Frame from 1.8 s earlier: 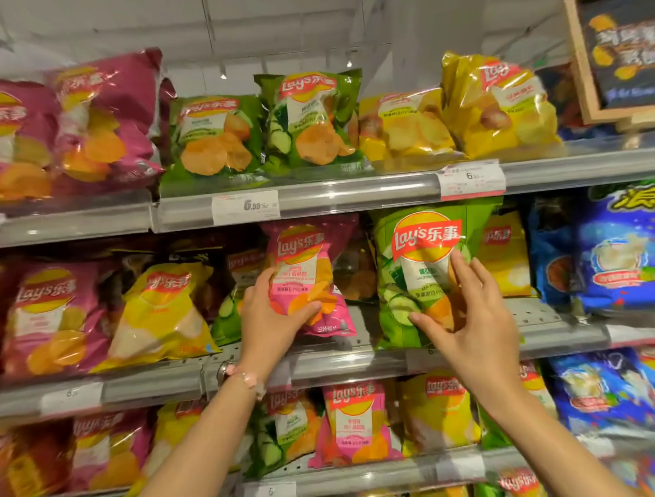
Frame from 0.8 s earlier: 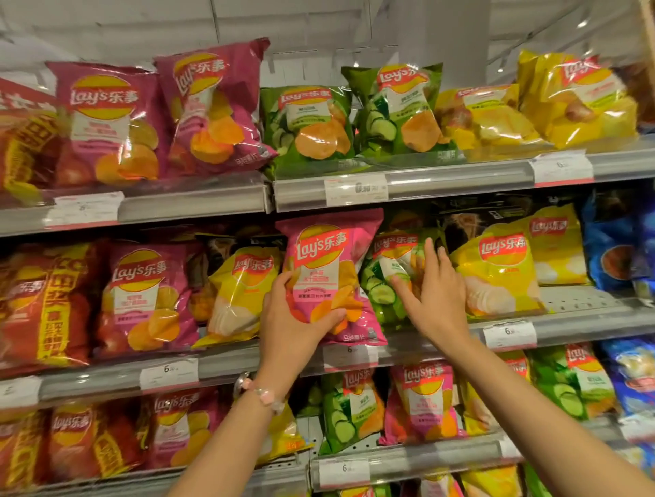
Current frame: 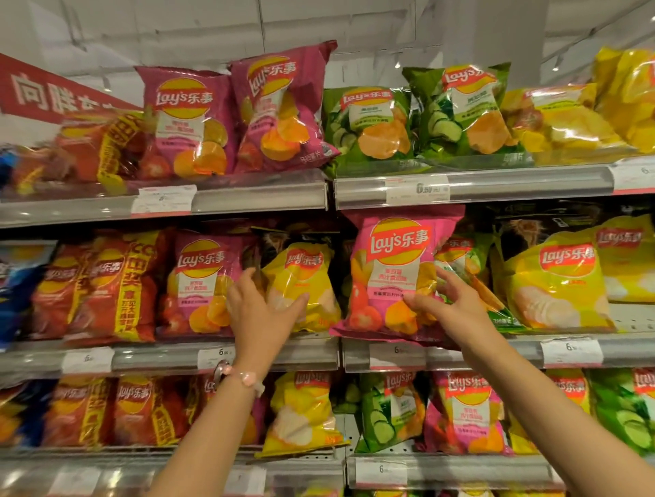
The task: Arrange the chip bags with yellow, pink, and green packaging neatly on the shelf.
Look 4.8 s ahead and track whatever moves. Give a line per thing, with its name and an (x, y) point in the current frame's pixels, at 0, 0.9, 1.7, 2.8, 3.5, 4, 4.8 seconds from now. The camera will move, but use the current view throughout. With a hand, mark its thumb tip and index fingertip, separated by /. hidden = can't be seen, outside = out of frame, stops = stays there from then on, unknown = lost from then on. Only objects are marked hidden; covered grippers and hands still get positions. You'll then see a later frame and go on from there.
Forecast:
pink tomato Lay's bag: (397, 272) (360, 269) (311, 275) (292, 277) stops
yellow and black Lay's bag: (300, 282) (255, 289) (247, 291) (559, 276) outside (644, 267) (639, 271)
left hand: (305, 293)/(254, 268) (240, 312)/(220, 296) (229, 321)/(213, 303) (581, 312)/(507, 271) (592, 367)/(585, 287) (588, 368)/(576, 287) (587, 368)/(577, 287)
right hand: (404, 295)/(419, 264) (365, 286)/(386, 254) (301, 287)/(310, 278) (580, 277)/(580, 260) outside outside/(653, 253) (654, 270)/(644, 260)

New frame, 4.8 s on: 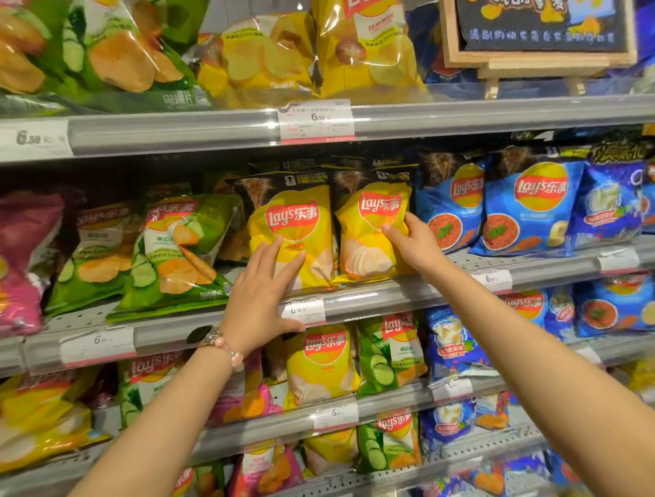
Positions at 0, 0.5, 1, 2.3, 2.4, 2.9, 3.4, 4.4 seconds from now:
green cucumber Lay's bag: (391, 350) (391, 350) (385, 349) (375, 364) (364, 367) (333, 376) (278, 379) (231, 373)
pink tomato Lay's bag: (244, 395) (244, 395) (244, 395) (244, 395) (229, 377) (230, 379) (157, 399) (160, 409)
left hand: (309, 327)/(302, 247) (313, 334)/(305, 271) (339, 410)/(323, 336) (269, 381)/(237, 352) (256, 387)/(197, 362) (235, 387)/(213, 380) (153, 418)/(121, 412) (144, 447)/(118, 431)
right hand: (383, 223)/(386, 213) (401, 238)/(417, 213) (397, 348)/(403, 320) (358, 391)/(404, 346) (344, 400)/(395, 352) (299, 405)/(353, 365) (234, 404)/(291, 370) (151, 407)/(204, 369)

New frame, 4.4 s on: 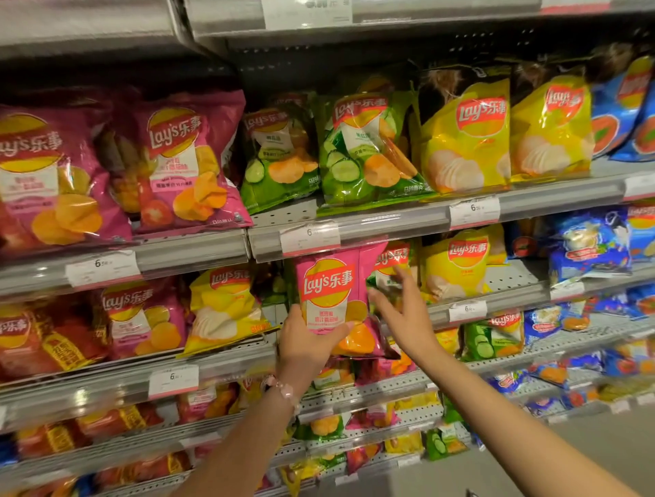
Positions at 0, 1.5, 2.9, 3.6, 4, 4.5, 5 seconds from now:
pink tomato Lay's bag: (338, 299) (277, 315) hidden (241, 301) stops
yellow and black Lay's bag: (225, 307) (188, 320) (217, 344) (406, 315) (517, 303) (553, 256) (520, 250)
left hand: (351, 323)/(318, 313) (189, 342)/(148, 318) (213, 398)/(170, 339) (410, 371)/(379, 308) (501, 363)/(452, 284) (419, 332)/(415, 272) (416, 277)/(420, 265)
right hand: (364, 289)/(388, 263) (279, 309)/(302, 284) (233, 328)/(246, 302) (393, 339)/(437, 291) (511, 305)/(552, 280) (545, 253)/(582, 234) (514, 244)/(534, 223)

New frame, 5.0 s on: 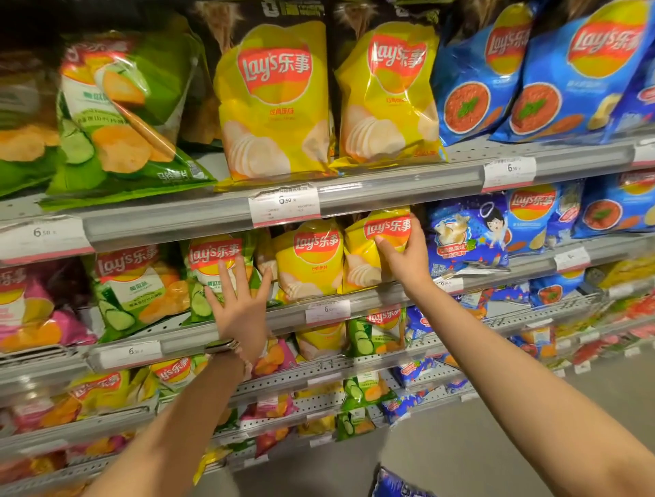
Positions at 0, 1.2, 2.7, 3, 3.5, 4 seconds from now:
yellow and black Lay's bag: (379, 246) (379, 254) (371, 284) stops
green cucumber Lay's bag: (376, 331) (376, 331) (362, 351) (350, 368) (335, 372) (285, 373)
pink tomato Lay's bag: (274, 356) (274, 356) (274, 356) (274, 356) (258, 369) (228, 439)
left hand: (253, 277)/(265, 261) (261, 331)/(271, 292) (336, 388)/(326, 338) (287, 373)/(258, 349) (279, 381)/(236, 352) (247, 456)/(201, 426)
right hand: (377, 238)/(404, 213) (384, 269)/(413, 246) (350, 379)/(392, 330) (336, 397)/(379, 345) (323, 399)/(364, 350) (274, 397)/(308, 346)

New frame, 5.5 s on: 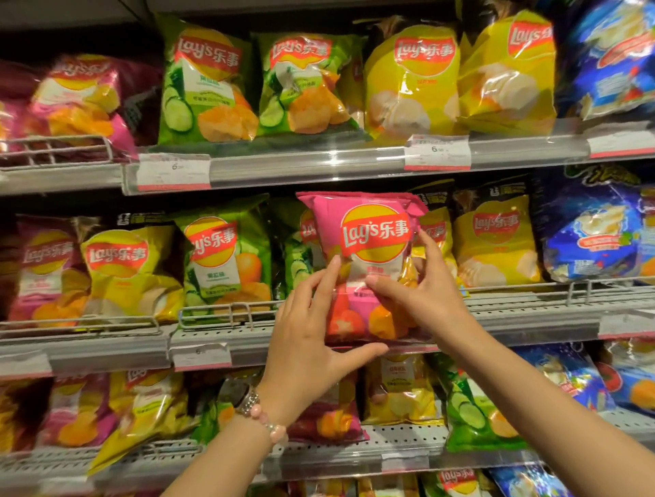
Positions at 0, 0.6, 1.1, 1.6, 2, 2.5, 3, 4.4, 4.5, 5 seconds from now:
pink tomato Lay's bag: (366, 264) (273, 272) (236, 278) (218, 291) (147, 287) (164, 276) (182, 273) (197, 250) (190, 254) (155, 271)
yellow and black Lay's bag: (128, 275) (128, 275) (128, 275) (128, 275) (123, 272) (117, 268) (108, 251) (51, 281) (56, 278) (192, 274)
pink tomato Lay's bag: (49, 272) (49, 272) (60, 263) (44, 260) (56, 266) (63, 268) stops
left hand: (389, 346)/(340, 251) (70, 283)/(18, 275) (89, 294)/(35, 281) (74, 290)/(21, 271) (76, 297)/(16, 282) (135, 305)/(86, 235) (104, 270)/(51, 216) (9, 320)/outside (17, 319)/outside (154, 332)/(109, 243)
right hand: (362, 282)/(412, 226) (261, 294)/(314, 225) (217, 301)/(277, 227) (202, 311)/(255, 229) (128, 303)/(189, 220) (121, 294)/(193, 229) (132, 286)/(193, 226) (119, 278)/(167, 246) (127, 272)/(176, 245) (127, 288)/(210, 238)

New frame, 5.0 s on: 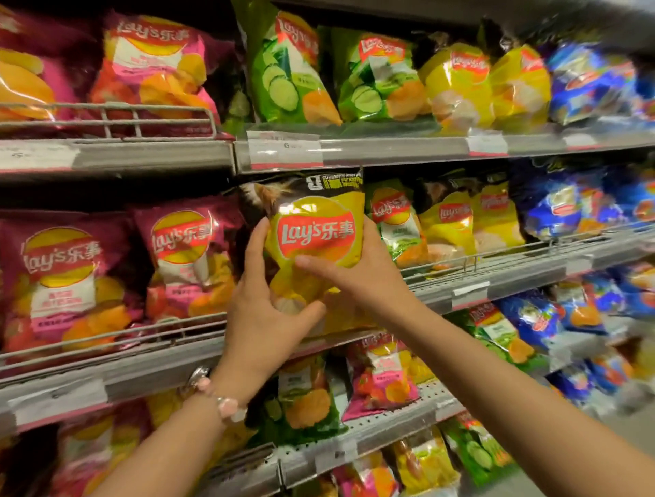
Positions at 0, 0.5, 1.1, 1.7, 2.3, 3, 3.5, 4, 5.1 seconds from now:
yellow and black Lay's bag: (315, 251) (445, 221) (505, 205) (486, 207) (492, 203) (497, 205) stops
green cucumber Lay's bag: (496, 333) (496, 333) (496, 333) (496, 333) (496, 333) (496, 333) (483, 336) (487, 338) (465, 342)
left hand: (329, 302)/(272, 217) (481, 274)/(441, 190) (440, 313)/(428, 231) (443, 311)/(427, 232) (437, 312)/(426, 238) (435, 354)/(438, 321) (425, 410)/(409, 339) (423, 410)/(411, 341) (384, 358)/(360, 353)
right hand: (295, 262)/(337, 213) (445, 230)/(480, 185) (515, 198)/(543, 174) (489, 216)/(511, 188) (498, 226)/(519, 189) (521, 273)/(521, 260) (478, 353)/(498, 310) (483, 351)/(505, 315) (455, 356)/(483, 314)

